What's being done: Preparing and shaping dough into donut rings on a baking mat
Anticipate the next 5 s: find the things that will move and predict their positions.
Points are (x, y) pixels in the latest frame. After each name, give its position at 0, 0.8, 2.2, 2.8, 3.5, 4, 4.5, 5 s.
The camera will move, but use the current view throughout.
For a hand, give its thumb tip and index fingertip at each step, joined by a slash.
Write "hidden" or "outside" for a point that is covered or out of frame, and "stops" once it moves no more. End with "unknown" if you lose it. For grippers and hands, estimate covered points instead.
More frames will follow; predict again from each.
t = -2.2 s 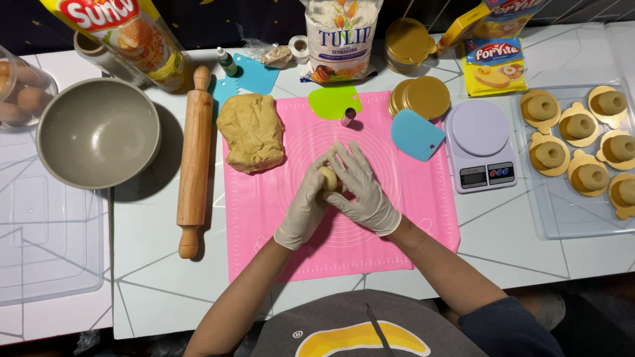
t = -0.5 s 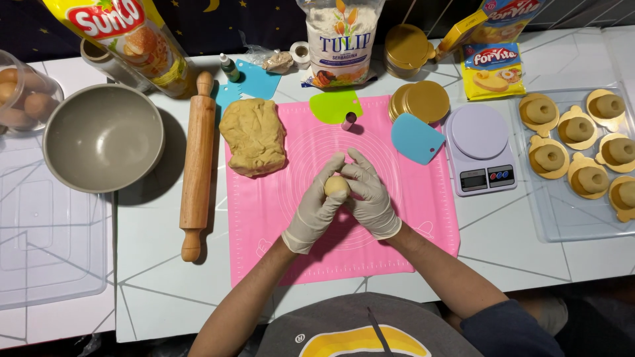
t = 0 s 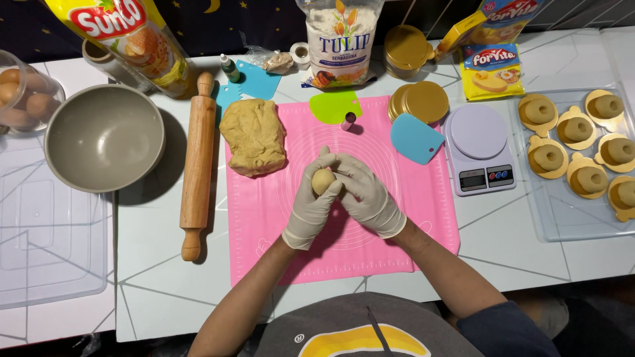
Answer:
small dough ball: (323, 181) hidden (335, 184) (334, 186) (335, 189) (327, 189) (327, 184) (335, 186)
left hand: (341, 183)/(330, 157) (320, 158)/(318, 129) (297, 151)/(307, 121) (306, 164)/(302, 111) (291, 155)/(282, 110) (286, 158)/(279, 112) (299, 159)/(293, 122) (331, 173)/(319, 137)
right hand: (325, 184)/(318, 172) (346, 167)/(339, 128) (337, 182)/(322, 145) (337, 167)/(330, 135) (333, 161)/(321, 129) (333, 181)/(320, 146) (335, 179)/(324, 135) (325, 183)/(316, 140)

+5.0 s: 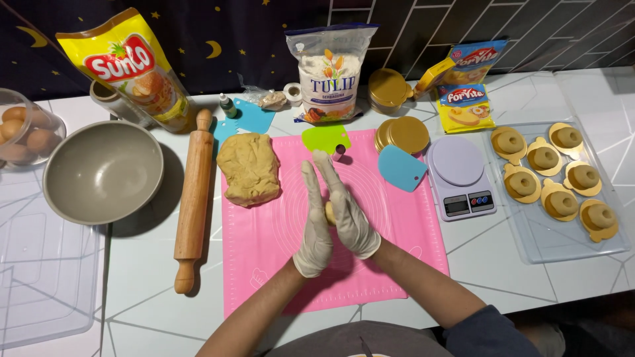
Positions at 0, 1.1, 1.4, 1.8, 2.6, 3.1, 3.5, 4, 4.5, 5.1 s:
small dough ball: (330, 212) (322, 209) (323, 214) (322, 216) (326, 212) (318, 212) (322, 214) (309, 221) (335, 203) (322, 204)
left hand: (326, 200)/(314, 167) (302, 191)/(294, 153) (297, 198)/(290, 151) (285, 194)/(279, 154) (317, 199)/(303, 163) (299, 191)/(285, 152) (315, 188)/(290, 154) (258, 208)/(261, 162) (337, 218)/(326, 190) (335, 216)/(317, 188)
right hand: (321, 209)/(312, 170) (332, 206)/(316, 172) (325, 210)/(312, 182) (325, 210)/(311, 177) (314, 200)/(312, 172) (320, 214)/(311, 178) (325, 210)/(314, 175) (309, 230)/(299, 197) (323, 219)/(329, 187) (325, 214)/(330, 192)

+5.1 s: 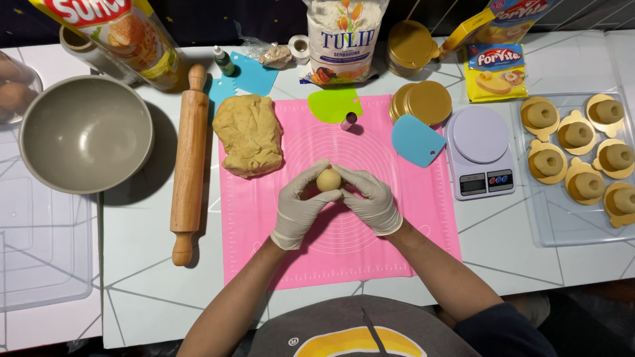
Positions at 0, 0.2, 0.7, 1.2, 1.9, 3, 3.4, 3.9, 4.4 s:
small dough ball: (328, 180) (328, 180) (350, 181) (348, 177) (337, 194) (326, 164) (331, 168) (323, 169) (333, 179)
left hand: (342, 195)/(323, 163) (343, 192)/(324, 163) (316, 176)/(323, 161) (335, 191)/(331, 162) (355, 207)/(336, 175) (305, 154)/(300, 103) (323, 160)/(306, 114) (309, 155)/(313, 104) (316, 150)/(315, 110)
right hand: (331, 191)/(338, 168) (332, 193)/(338, 163) (345, 195)/(350, 167) (344, 189)/(352, 162) (338, 198)/(346, 181) (334, 168)/(320, 120) (338, 156)/(325, 118) (326, 175)/(310, 130) (336, 186)/(318, 123)

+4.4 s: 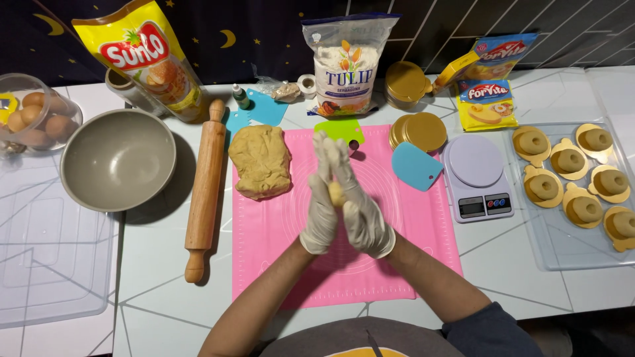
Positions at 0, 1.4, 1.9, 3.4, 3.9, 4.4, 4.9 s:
small dough ball: (336, 194) (357, 195) (345, 204) stops
left hand: (321, 169)/(321, 136) (329, 187)/(323, 161) (351, 217)/(342, 193) (356, 239)/(348, 200) (333, 225)/(320, 193) (333, 225)/(321, 192) (359, 241)/(353, 202)
right hand: (338, 198)/(323, 145) (356, 180)/(350, 181) (355, 197)/(339, 202) (374, 196)/(363, 182) (342, 221)/(341, 190) (349, 220)/(338, 195) (372, 209)/(364, 184)

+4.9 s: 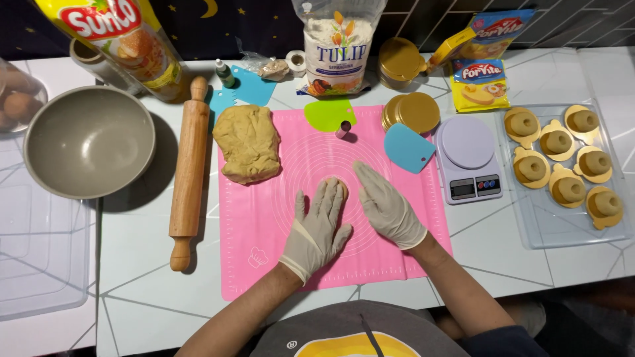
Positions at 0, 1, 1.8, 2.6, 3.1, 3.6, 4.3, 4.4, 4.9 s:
left hand: (351, 227)/(343, 187) (273, 168)/(255, 139) (349, 227)/(344, 190) (319, 209)/(310, 176) (332, 215)/(330, 180) (325, 206)/(324, 185) (337, 216)/(324, 174) (337, 216)/(329, 175) (332, 215)/(322, 175)
right hand: (363, 194)/(354, 168) (329, 214)/(322, 183) (358, 192)/(352, 169) (325, 206)/(317, 184) (351, 192)/(342, 172) (344, 208)/(334, 184) (344, 220)/(331, 198) (339, 222)/(328, 200) (328, 213)/(317, 191)

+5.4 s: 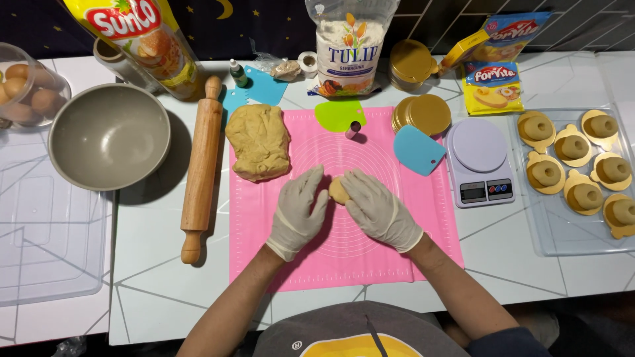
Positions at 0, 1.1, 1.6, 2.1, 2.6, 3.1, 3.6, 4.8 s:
left hand: (326, 191)/(323, 168) (340, 218)/(343, 186) (322, 210)/(323, 174) (331, 218)/(341, 181) (325, 212)/(324, 177) (323, 214)/(326, 177) (326, 210)/(327, 177) (330, 210)/(325, 176)
right hand: (345, 204)/(339, 182) (347, 220)/(341, 192) (333, 223)/(327, 192) (350, 214)/(340, 189) (352, 210)/(341, 186) (335, 227)/(326, 202) (348, 211)/(340, 185) (335, 210)/(327, 187)

